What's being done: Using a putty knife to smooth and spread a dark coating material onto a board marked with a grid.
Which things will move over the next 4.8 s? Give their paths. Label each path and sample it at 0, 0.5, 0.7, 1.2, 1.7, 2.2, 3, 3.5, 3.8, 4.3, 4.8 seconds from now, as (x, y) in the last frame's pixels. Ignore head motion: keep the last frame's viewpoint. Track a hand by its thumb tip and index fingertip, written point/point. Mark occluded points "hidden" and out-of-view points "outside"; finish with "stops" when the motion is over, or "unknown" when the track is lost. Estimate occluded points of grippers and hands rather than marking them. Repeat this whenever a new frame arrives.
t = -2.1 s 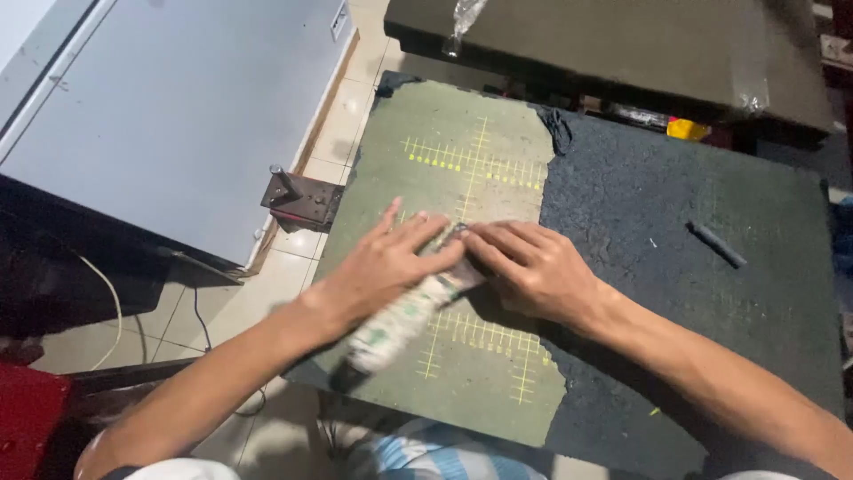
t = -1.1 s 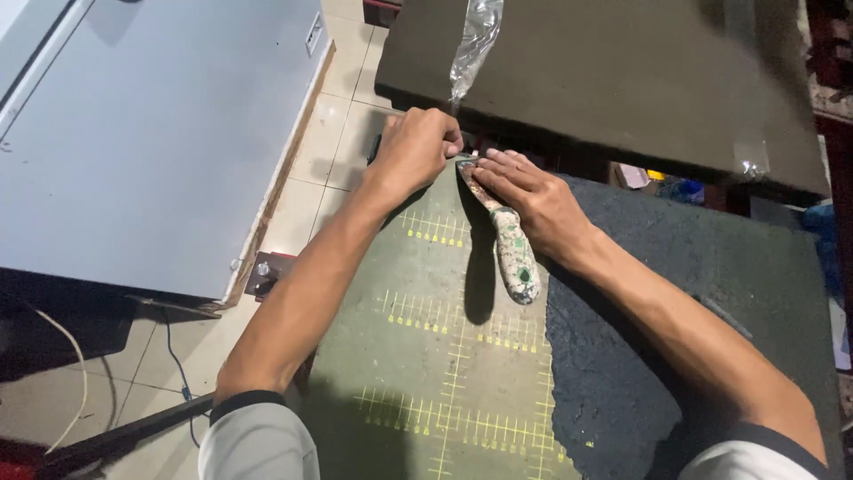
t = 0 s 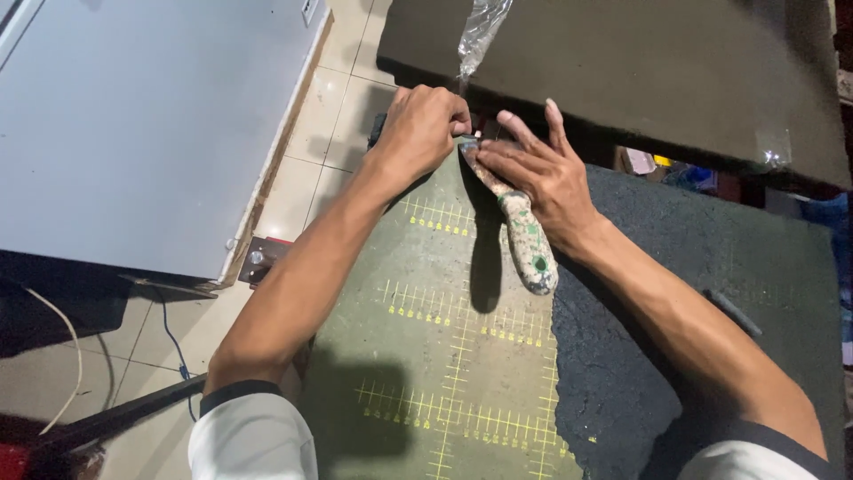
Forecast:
putty knife with paint-speckled handle: (514, 213) (516, 208) (516, 210) (517, 206) (517, 208) (513, 205) (515, 206) (517, 203) (514, 204) (566, 201) (587, 185)
left hand: (462, 127)/(467, 130) (462, 125)/(469, 129) (454, 126)/(466, 131) (461, 122)/(468, 130) (462, 129)/(468, 130) (463, 127)/(468, 132) (459, 127)/(467, 131) (460, 123)/(466, 133) (461, 121)/(468, 131) (476, 127)/(463, 130) (387, 105)/(409, 108)
right hand: (487, 173)/(479, 151) (507, 160)/(474, 144) (499, 164)/(476, 150) (505, 155)/(471, 140) (499, 160)/(472, 147) (497, 157)/(468, 139) (502, 154)/(472, 141) (493, 165)/(470, 135) (502, 156)/(469, 135) (527, 149)/(524, 127) (543, 131)/(543, 113)

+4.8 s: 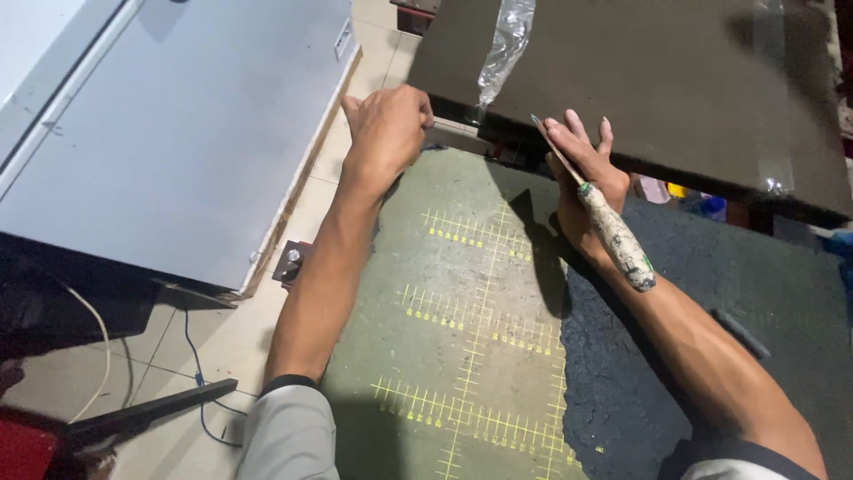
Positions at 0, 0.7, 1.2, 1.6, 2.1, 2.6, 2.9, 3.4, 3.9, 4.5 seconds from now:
putty knife with paint-speckled handle: (592, 201) (584, 206) (579, 211) (582, 214) (543, 221) (493, 192) (488, 191) (485, 187) (485, 190) (490, 193)
left hand: (412, 127)/(432, 131) (400, 156)/(399, 167) (402, 149)/(404, 155) (402, 156)/(407, 158) (412, 159)/(413, 141) (424, 129)/(429, 152) (431, 114)/(444, 144) (419, 104)/(441, 145) stops
right hand: (551, 152)/(551, 136) (537, 157)/(542, 138) (536, 162)/(540, 139) (533, 166)/(534, 150) (524, 212)/(481, 174) (466, 181)/(454, 160) (457, 175)/(443, 154) (455, 170)/(445, 152) (459, 169)/(448, 153) (462, 173)/(451, 156)

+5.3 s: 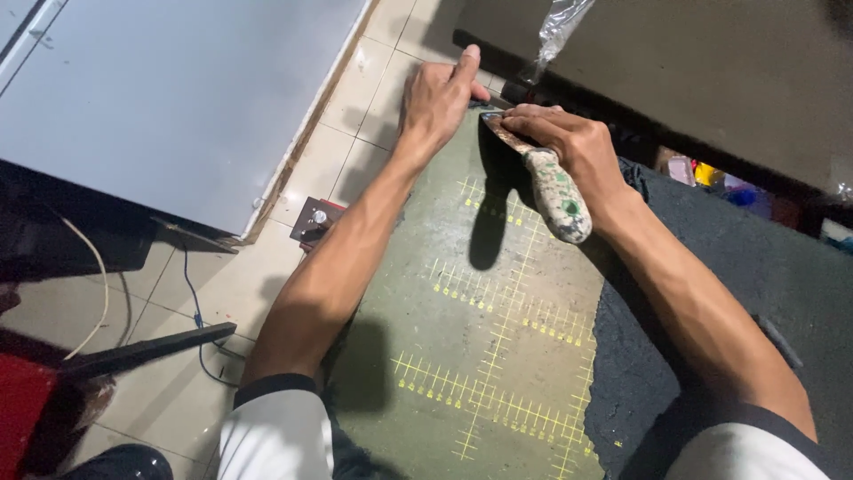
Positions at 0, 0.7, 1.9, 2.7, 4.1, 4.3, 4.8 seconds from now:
putty knife with paint-speckled handle: (541, 168) (543, 165) (532, 163) (524, 165) (575, 143) (599, 131) (612, 126)
left hand: (476, 49)/(486, 102) (476, 49)/(488, 103) (472, 44)/(487, 98) (472, 46)/(489, 101) (458, 73)/(473, 97) (460, 80)/(458, 105) (453, 115)/(457, 106)
right hand: (509, 148)/(502, 122) (510, 139)/(506, 117) (500, 139)/(490, 115) (500, 135)/(487, 112) (502, 126)/(496, 102) (517, 114)/(507, 95) (536, 90)/(529, 71)

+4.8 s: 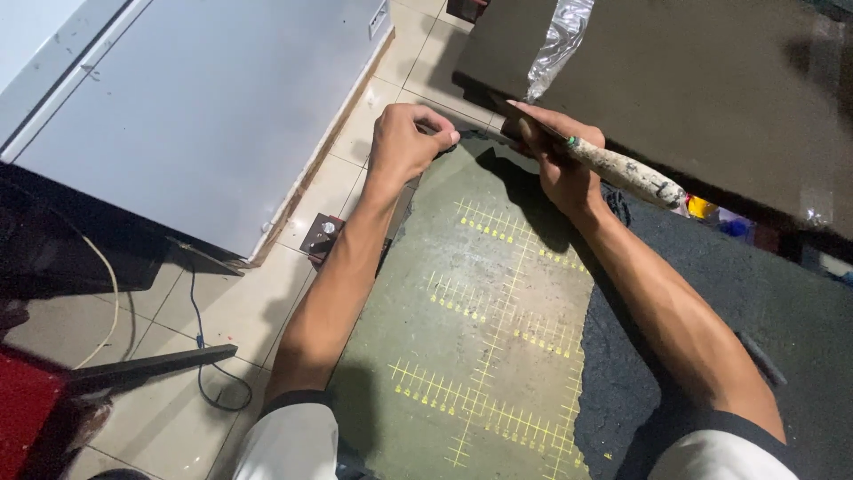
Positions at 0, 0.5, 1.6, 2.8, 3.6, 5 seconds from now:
putty knife with paint-speckled handle: (586, 152) (562, 145) (609, 108) stops
left hand: (450, 144)/(453, 135) (458, 113)/(466, 123) (487, 125)/(477, 120) (476, 119)/(473, 126) (472, 111)/(465, 123) (470, 118)/(469, 117)
right hand: (520, 121)/(514, 106) (526, 124)/(510, 112) (546, 104)/(530, 112) (545, 110)/(532, 143) (540, 103)/(533, 151) (540, 116)/(537, 97)

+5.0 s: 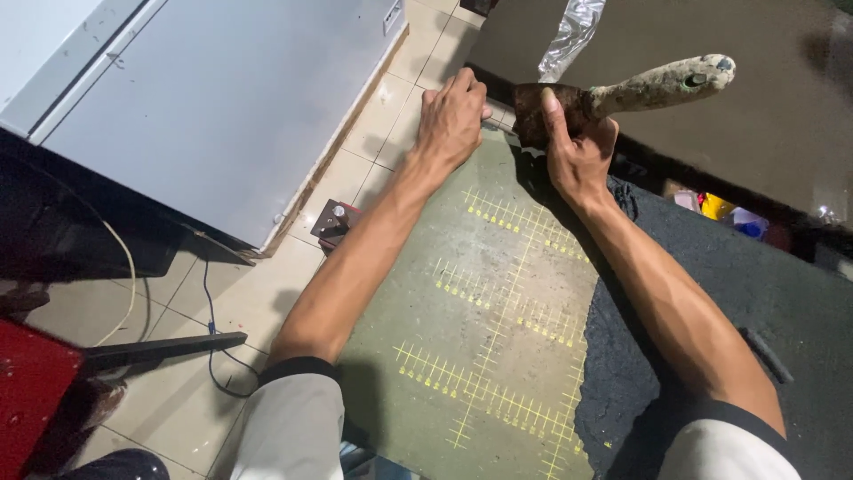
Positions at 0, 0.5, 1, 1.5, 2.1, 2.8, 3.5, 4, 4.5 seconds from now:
putty knife with paint-speckled handle: (613, 99) (612, 96) (611, 97) (609, 97) (607, 98) (608, 99) (612, 104) (609, 99) (578, 150)
left hand: (479, 109)/(478, 108) (479, 98)/(472, 114) (466, 129)/(464, 131) (456, 130)/(453, 140) (459, 127)/(457, 131) (456, 125)/(460, 134) (481, 149)/(452, 147) (469, 126)/(435, 143) (468, 119)/(460, 114)
right hand: (548, 105)/(546, 88) (544, 96)/(536, 108) (547, 100)/(540, 96) (545, 104)/(532, 101) (540, 99)/(544, 146) (541, 95)/(557, 145) (545, 98)/(567, 148) (541, 105)/(536, 129) (519, 128)/(511, 131)

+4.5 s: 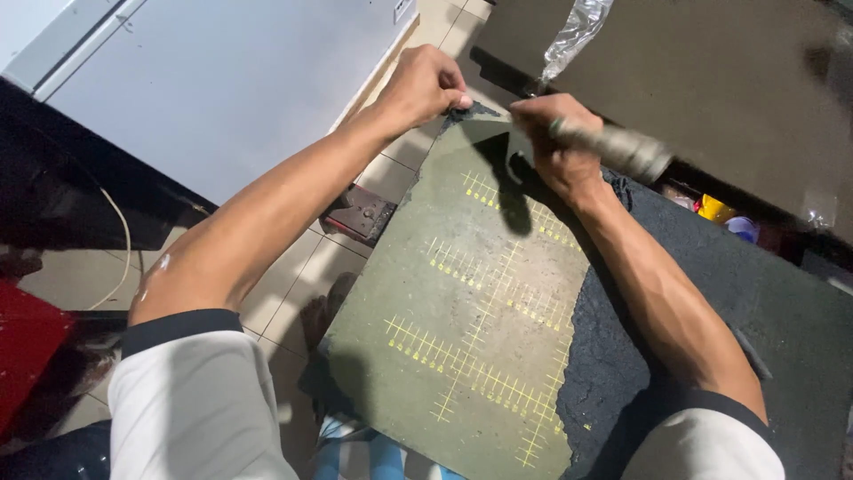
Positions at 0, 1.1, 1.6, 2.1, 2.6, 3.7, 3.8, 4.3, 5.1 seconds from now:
putty knife with paint-speckled handle: (580, 136) (506, 168) (509, 168) (507, 167) (501, 171) (488, 175) (489, 173) (503, 163) (522, 113)
left hand: (473, 103)/(466, 97) (449, 117)/(455, 100) (429, 105)/(443, 111) (429, 109)/(440, 120) (418, 115)/(435, 122) (434, 113)/(446, 123) (435, 110)/(443, 126) (432, 106)/(448, 114) (450, 121)/(465, 103)
right hand: (523, 112)/(515, 114) (472, 152)/(468, 127) (478, 152)/(473, 127) (476, 148)/(470, 122) (473, 153)/(463, 120) (490, 139)/(460, 122) (480, 145)/(463, 121) (474, 147)/(474, 112) (512, 130)/(487, 103)

